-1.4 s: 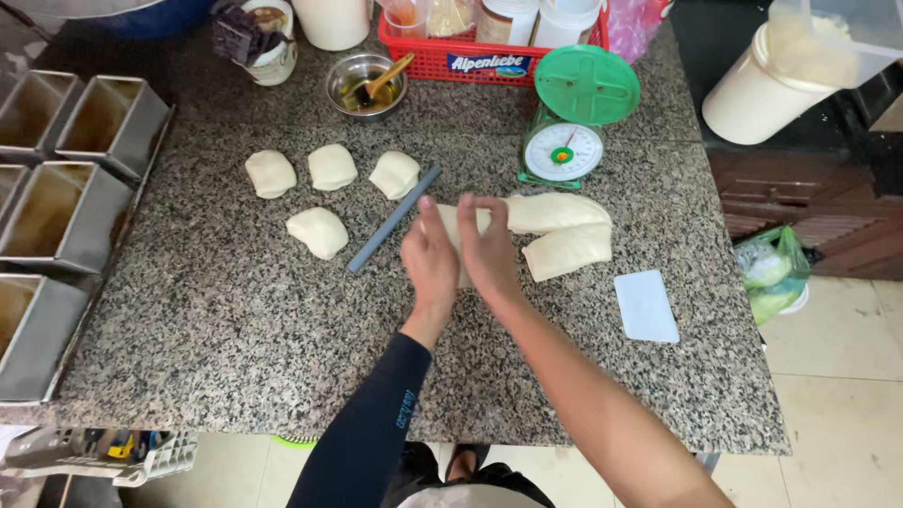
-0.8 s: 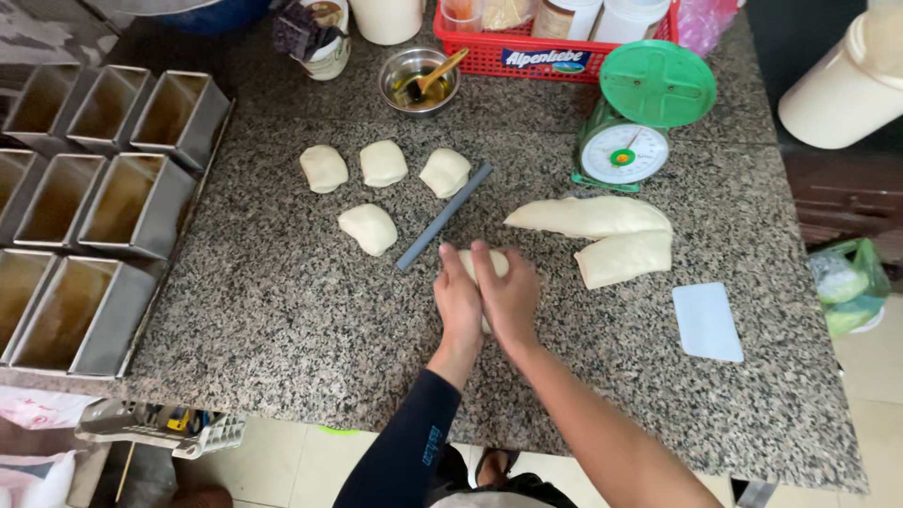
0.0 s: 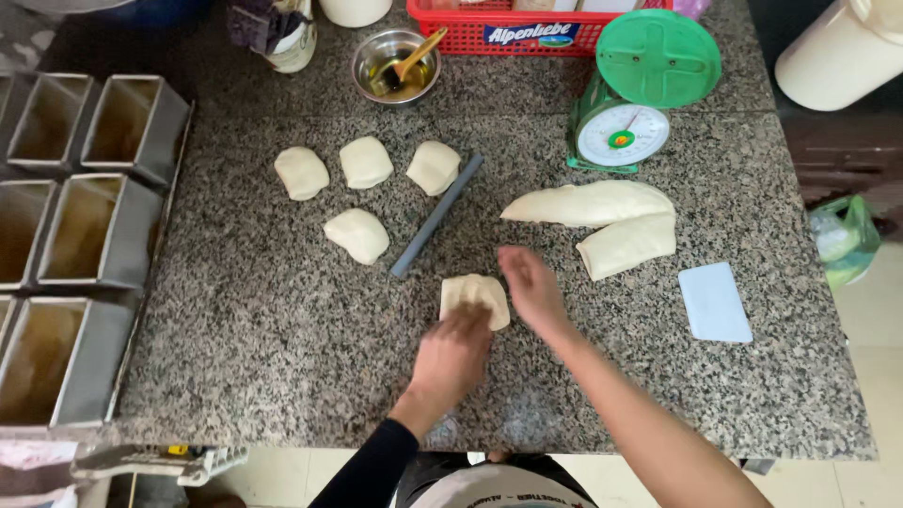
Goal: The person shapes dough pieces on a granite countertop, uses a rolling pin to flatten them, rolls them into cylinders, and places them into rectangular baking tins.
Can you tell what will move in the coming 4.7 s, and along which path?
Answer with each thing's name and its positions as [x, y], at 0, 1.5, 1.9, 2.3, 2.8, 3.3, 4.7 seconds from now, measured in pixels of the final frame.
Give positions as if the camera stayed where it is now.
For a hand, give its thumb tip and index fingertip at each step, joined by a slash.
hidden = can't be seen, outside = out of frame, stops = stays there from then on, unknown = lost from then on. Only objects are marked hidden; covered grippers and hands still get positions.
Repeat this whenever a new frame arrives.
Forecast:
white dough piece: [474, 301] [476, 322] stops
gray rolling pin: [436, 214] [474, 300] [475, 326] [485, 370] [475, 303] [463, 235] [434, 227]
left hand: [481, 334]/[483, 309] [446, 250]/[430, 214] [443, 299]/[419, 265] [445, 395]/[438, 350] [448, 308]/[428, 272] [443, 192]/[425, 152] [457, 290]/[463, 270]
right hand: [504, 258]/[501, 252] [507, 246]/[521, 222] [505, 289]/[520, 262] [523, 373]/[530, 336] [502, 298]/[520, 261] [480, 180]/[501, 139] [485, 294]/[481, 267]

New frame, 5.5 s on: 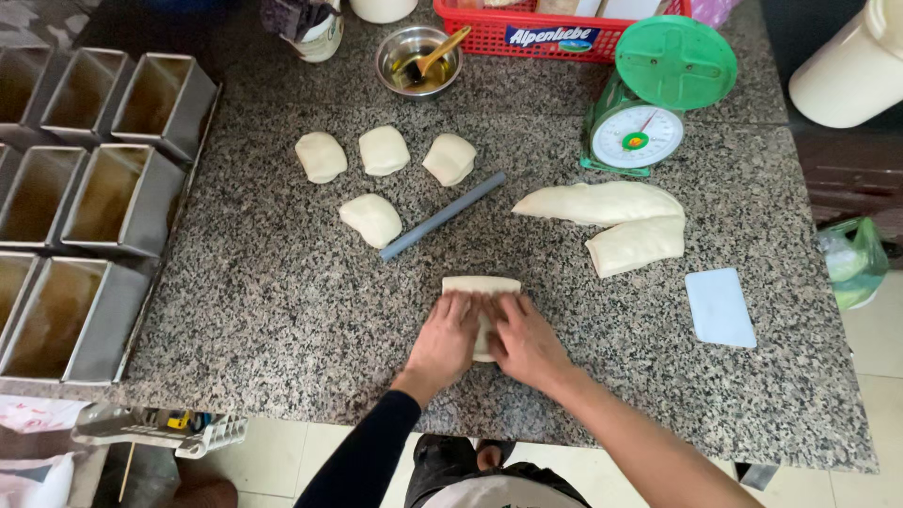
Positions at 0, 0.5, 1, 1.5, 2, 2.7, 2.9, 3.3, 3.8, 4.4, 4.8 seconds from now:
white dough piece: [481, 310] [482, 316] [483, 320] [483, 320] [484, 325] [485, 339] [483, 341] [485, 354] [503, 355] [165, 248] outside
left hand: [471, 331]/[474, 294] [473, 336]/[477, 298] [477, 339]/[476, 307] [479, 369]/[479, 328] [487, 385]/[482, 347] [487, 398]/[483, 362] [490, 391]/[482, 355] [487, 419]/[484, 380] [492, 393]/[506, 328] [155, 250]/[97, 200] outside
right hand: [490, 339]/[490, 308] [492, 344]/[493, 309] [497, 340]/[497, 306] [498, 365]/[496, 332] [499, 383]/[497, 346] [505, 396]/[499, 362] [506, 390]/[501, 355] [502, 414]/[499, 379] [514, 368]/[513, 329] [138, 230]/[163, 225] [57, 171]/[78, 168]

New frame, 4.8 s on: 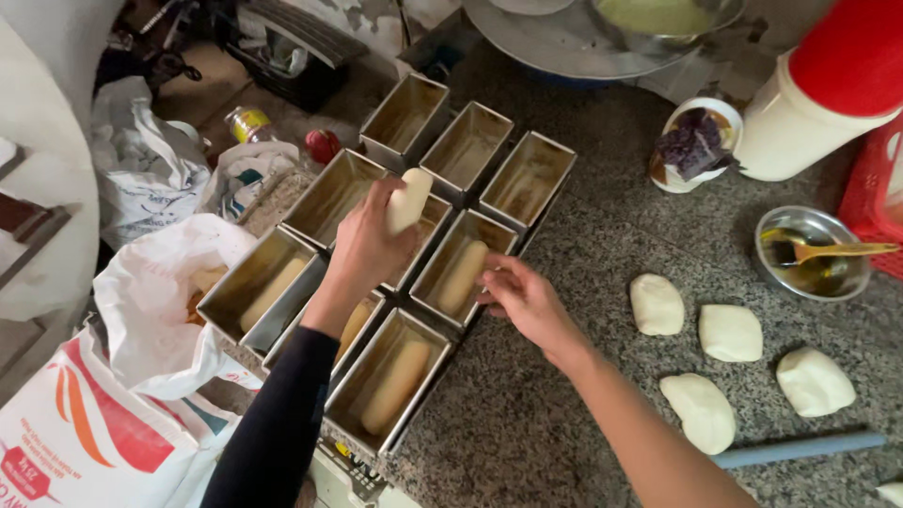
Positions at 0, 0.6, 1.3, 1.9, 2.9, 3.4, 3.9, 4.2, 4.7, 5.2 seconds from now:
white dough piece: [404, 206] [412, 235] [410, 254] [410, 254] hidden hidden hidden hidden hidden hidden
white dough piece: [698, 411] [698, 411] [684, 413] [817, 471] outside outside outside outside outside outside
gray rolling pin: [797, 450] [797, 450] [797, 450] [797, 450] [797, 450] [797, 450] [791, 457] [789, 479] outside outside
left hand: [413, 232]/[397, 185] [418, 229]/[421, 229] [632, 381]/[634, 345] [835, 426]/[814, 418] outside outside [773, 502]/[783, 470] [743, 502]/[778, 471] outside/[773, 484] outside/[769, 451]
right hand: [488, 274]/[481, 261] [577, 291]/[568, 280] [664, 391]/[670, 380] [856, 443]/[829, 422] outside outside outside outside outside outside

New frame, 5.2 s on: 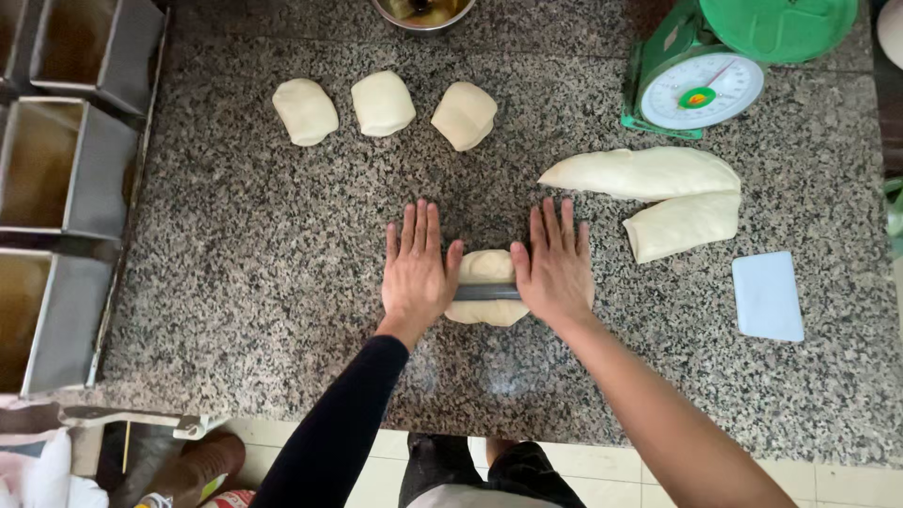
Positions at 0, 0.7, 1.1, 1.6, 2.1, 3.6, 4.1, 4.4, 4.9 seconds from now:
white dough piece: [485, 286] [485, 286] [485, 286] [485, 286] [485, 286] [495, 294] [494, 295] [494, 291] [497, 301]
gray rolling pin: [487, 292] [500, 368] [494, 280] [486, 202] [460, 179] [444, 184] stops
left hand: [459, 243]/[429, 202] [445, 401]/[457, 360] [466, 271]/[442, 228] [468, 144]/[447, 93] [424, 226]/[438, 181] [485, 284]/[487, 251] [478, 316]/[481, 289] [491, 343]/[490, 306] [494, 342]/[489, 302]
right hand: [516, 244]/[538, 208] [543, 373]/[539, 340] [529, 265]/[546, 231] [504, 125]/[531, 72] [523, 210]/[525, 178] [504, 296]/[505, 258] [505, 311]/[505, 284] [505, 344]/[504, 310] [510, 355]/[515, 320]

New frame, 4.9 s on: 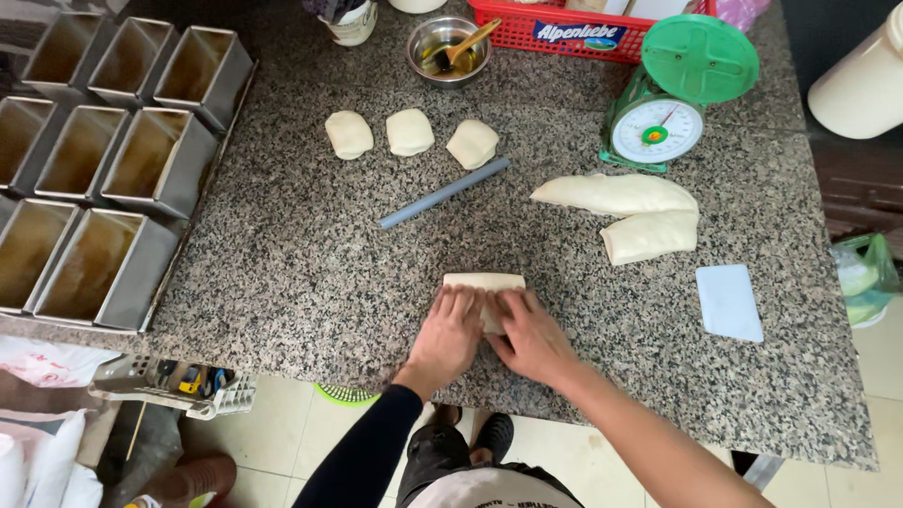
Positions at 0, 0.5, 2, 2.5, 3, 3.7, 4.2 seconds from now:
white dough piece: [484, 296] [485, 305] [488, 321] [486, 321] [490, 318] [487, 321] [502, 338]
left hand: [478, 325]/[476, 289] [481, 329]/[479, 297] [492, 355]/[485, 318] [488, 357]/[487, 320] [493, 373]/[490, 332] [491, 375]/[488, 335] [492, 371]/[505, 322]
right hand: [492, 340]/[498, 309] [500, 336]/[499, 302] [506, 351]/[504, 317] [507, 336]/[498, 311] [509, 371]/[507, 335] [507, 376]/[507, 335] [514, 368]/[528, 314]

